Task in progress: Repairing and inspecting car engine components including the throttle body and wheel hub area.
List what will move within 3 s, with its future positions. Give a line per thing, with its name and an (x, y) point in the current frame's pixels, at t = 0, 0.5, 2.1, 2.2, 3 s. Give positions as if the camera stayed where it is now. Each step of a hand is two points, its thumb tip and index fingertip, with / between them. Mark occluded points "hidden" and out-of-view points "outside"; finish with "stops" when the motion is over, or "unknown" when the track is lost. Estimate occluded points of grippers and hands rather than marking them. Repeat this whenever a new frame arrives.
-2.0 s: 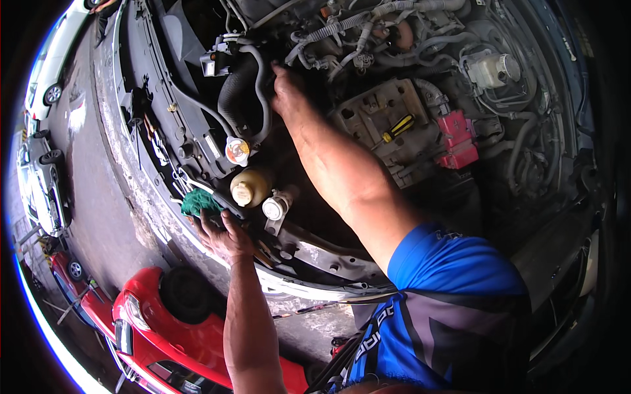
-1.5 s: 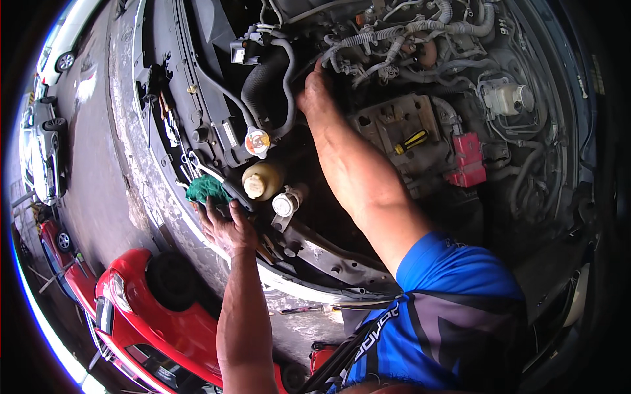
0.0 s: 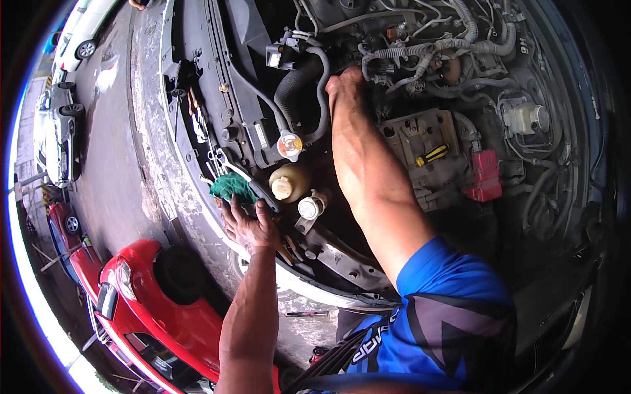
silver socket extension tool: hidden hidden (587, 94) (591, 98) (382, 129)
right hand: (352, 56)/(338, 53) (352, 60)/(338, 57) (585, 96)/(585, 98) (587, 98)/(588, 102) (373, 126)/(373, 125)

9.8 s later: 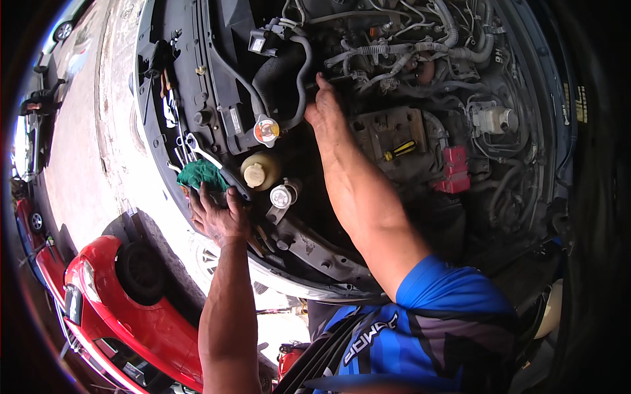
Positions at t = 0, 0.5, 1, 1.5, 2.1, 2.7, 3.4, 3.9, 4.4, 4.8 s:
silver socket extension tool: (328, 82) (329, 84) (329, 85) (329, 86) (330, 85) (330, 88) (326, 95) (327, 93) (329, 90) (323, 99)
right hand: (321, 75)/(310, 73) (318, 77)/(308, 74) (320, 79)/(314, 77) (319, 78)/(312, 75) (319, 79)/(311, 77) (321, 82)/(316, 82) (319, 90)/(323, 91) (332, 89)/(325, 88) (343, 77)/(329, 82) (346, 78)/(340, 81)

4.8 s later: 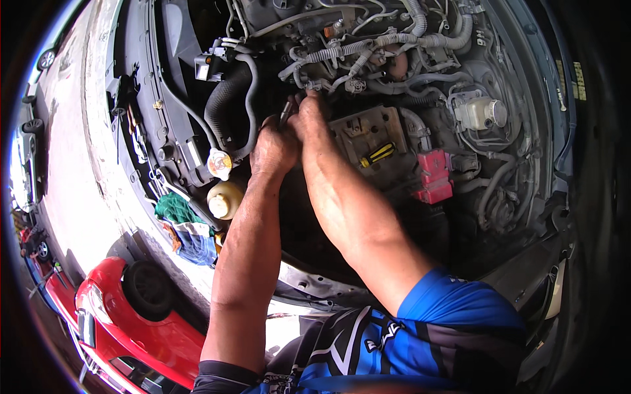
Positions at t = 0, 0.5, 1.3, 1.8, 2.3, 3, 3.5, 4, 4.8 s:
silver socket extension tool: (287, 111) (308, 117) (561, 100) stops
left hand: (287, 123)/(278, 118) (300, 124)/(297, 119) (311, 88)/(318, 96) (308, 85)/(309, 91) (306, 89)/(302, 88) (302, 87)/(302, 87) (306, 86)/(302, 90) (290, 91)/(293, 96) (551, 64)/(539, 44)
right hand: (311, 84)/(305, 88) (309, 94)/(299, 102) (555, 94)/(561, 93) (558, 94)/(563, 94) (557, 94)/(562, 93) (557, 94)/(562, 94) (557, 94)/(562, 94) (557, 94)/(562, 94) (555, 99)/(560, 95)

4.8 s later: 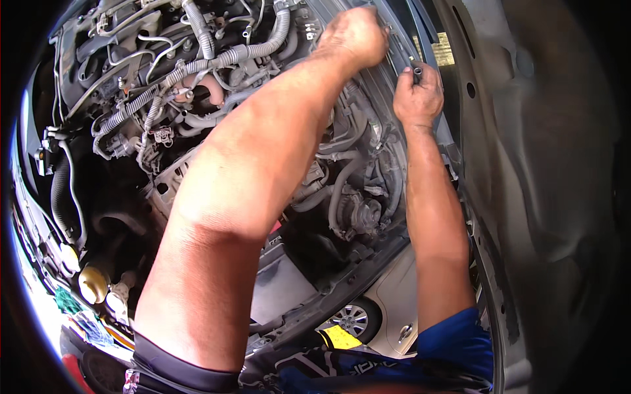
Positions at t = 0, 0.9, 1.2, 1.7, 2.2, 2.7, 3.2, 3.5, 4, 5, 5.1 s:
metal throttle body: (118, 146) (129, 139) (130, 143) (128, 153) (129, 149) (129, 153) (123, 148) (124, 146) (126, 154) (117, 160) (117, 159)
silver socket extension tool: (416, 71) (423, 70) (419, 72) (193, 190) (152, 201) (131, 180) hidden hidden hidden (141, 160) (136, 155)
left hand: (392, 29)/(376, 12) (150, 159)/(146, 147) (154, 160)/(143, 150) (151, 155)/(132, 169) (144, 147)/(140, 168) (153, 166)/(149, 173) (147, 168)/(145, 161) (144, 168)/(144, 167) (148, 165)/(138, 169) (134, 158)/(127, 175) (134, 158)/(128, 175)
right hand: (409, 70)/(416, 63) (413, 65)/(422, 62) (410, 65)/(420, 61) (183, 199)/(187, 178) (157, 210)/(162, 195) (135, 188)/(135, 164) (116, 170)/(129, 160) (122, 167)/(132, 164) (131, 167)/(138, 161) (145, 169)/(146, 146) (139, 162)/(141, 142)

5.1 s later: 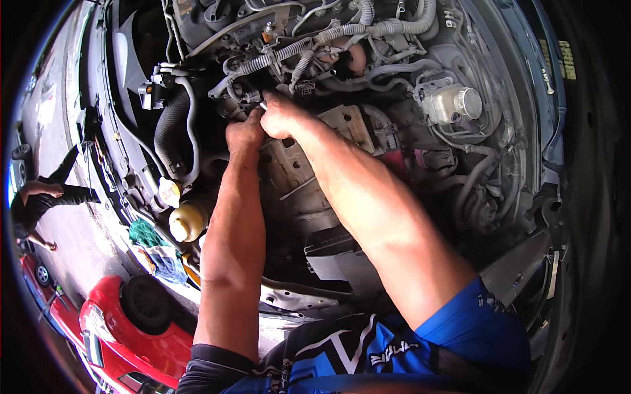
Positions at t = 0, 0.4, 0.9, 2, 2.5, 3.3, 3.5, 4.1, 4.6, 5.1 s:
metal throttle body: (238, 106) (234, 103) (236, 112) (257, 165) (274, 176) (276, 176) (270, 182) (203, 341) (291, 353) (296, 322)
silver socket extension tool: (263, 105) hidden hidden (320, 141) (507, 73) (534, 22) (534, 25) (342, 272) (337, 278) (399, 334)
left hand: (258, 108)/(246, 124) (253, 108)/(246, 121) (254, 116)/(243, 131) (271, 187)/(261, 188) (284, 206)/(264, 200) (288, 211)/(269, 199) (285, 222)/(269, 205) (232, 354)/(215, 339) (299, 354)/(299, 350) (303, 325)/(306, 323)
right hand: (267, 112)/(269, 94) (265, 113)/(261, 103) (270, 113)/(268, 99) (303, 138)/(303, 124) (488, 65)/(492, 62) (524, 18)/(531, 11) (523, 24)/(530, 13) (340, 275)/(342, 269) (333, 280)/(337, 273) (386, 327)/(392, 329)

